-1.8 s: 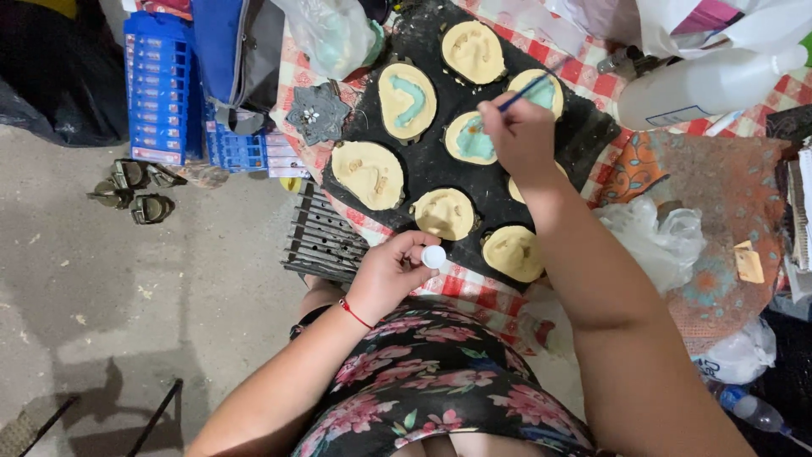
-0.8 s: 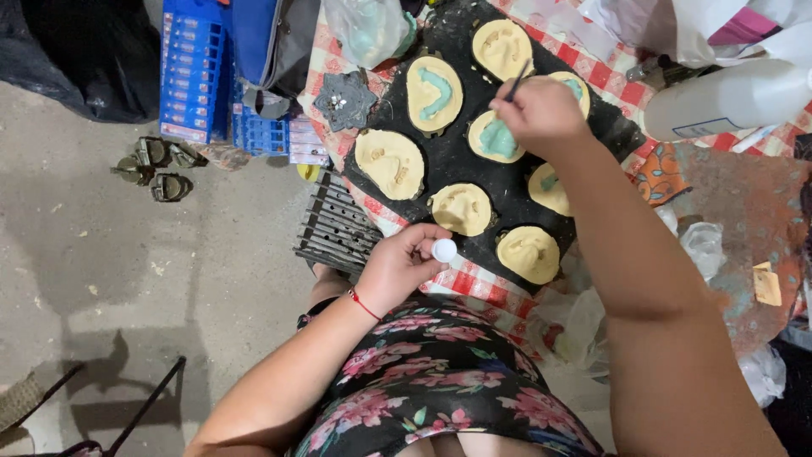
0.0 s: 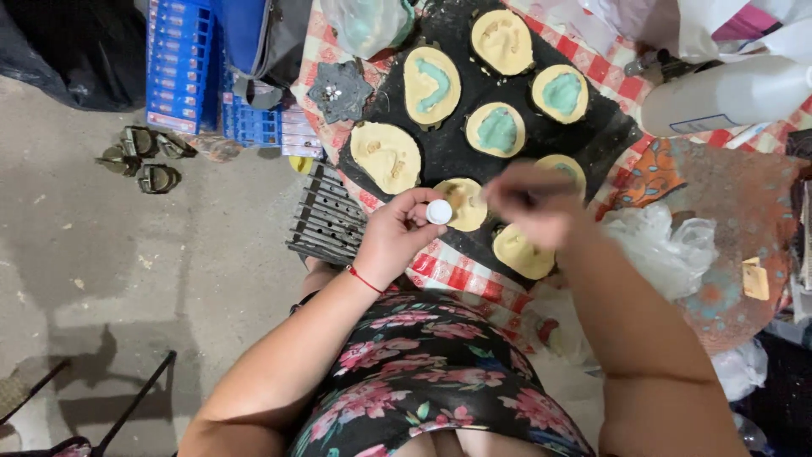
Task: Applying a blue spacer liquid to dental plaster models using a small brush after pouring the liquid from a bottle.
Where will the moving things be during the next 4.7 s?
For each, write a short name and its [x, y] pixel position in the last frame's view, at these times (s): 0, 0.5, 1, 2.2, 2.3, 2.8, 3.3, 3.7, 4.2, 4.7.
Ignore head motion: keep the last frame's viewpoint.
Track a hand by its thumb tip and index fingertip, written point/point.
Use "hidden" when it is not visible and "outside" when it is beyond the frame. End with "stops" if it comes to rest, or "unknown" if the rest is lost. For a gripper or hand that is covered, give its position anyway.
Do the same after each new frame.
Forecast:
small blue-handled paintbrush: [527, 193] [501, 69] [497, 76] [568, 106] [556, 112] [550, 102] [550, 98] [573, 116] [596, 175] [545, 261]
small white bottle cap: [439, 212] [435, 226] [442, 231] [444, 238] [445, 238] [446, 237] [446, 241] [447, 240] [453, 219] [463, 218]
left hand: [447, 231]/[442, 199] [441, 243]/[439, 214] [446, 250]/[447, 220] [448, 257]/[447, 227] [449, 257]/[449, 227] [449, 256]/[450, 226] [449, 260]/[450, 229] [450, 259]/[451, 229] [456, 238]/[457, 208] [466, 235]/[467, 204]
right hand: [493, 189]/[488, 191] [494, 93]/[490, 105] [483, 105]/[483, 113] [526, 104]/[521, 109] [516, 109]/[513, 115] [517, 112]/[519, 116] [514, 114]/[518, 118] [540, 118]/[538, 120] [540, 167]/[529, 164] [491, 237]/[484, 235]

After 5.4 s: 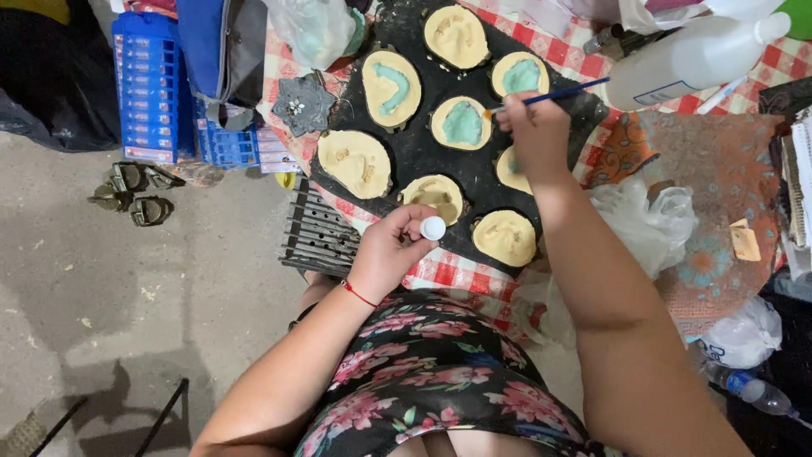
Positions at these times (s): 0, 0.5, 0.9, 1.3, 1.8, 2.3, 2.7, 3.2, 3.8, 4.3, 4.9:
small blue-handled paintbrush: [547, 96] [522, 92] [527, 95] [519, 55] [531, 60] [522, 79] [496, 50] [497, 46] [469, 59] [529, 133] [503, 102]
right hand: [509, 102]/[504, 108] [495, 95]/[491, 103] [496, 97]/[487, 108] [486, 71]/[484, 83] [496, 73]/[491, 88] [498, 96]/[503, 118] [476, 68]/[480, 80] [475, 65]/[477, 80] [451, 87]/[447, 96] [494, 137]/[495, 146] [476, 120]/[482, 126]

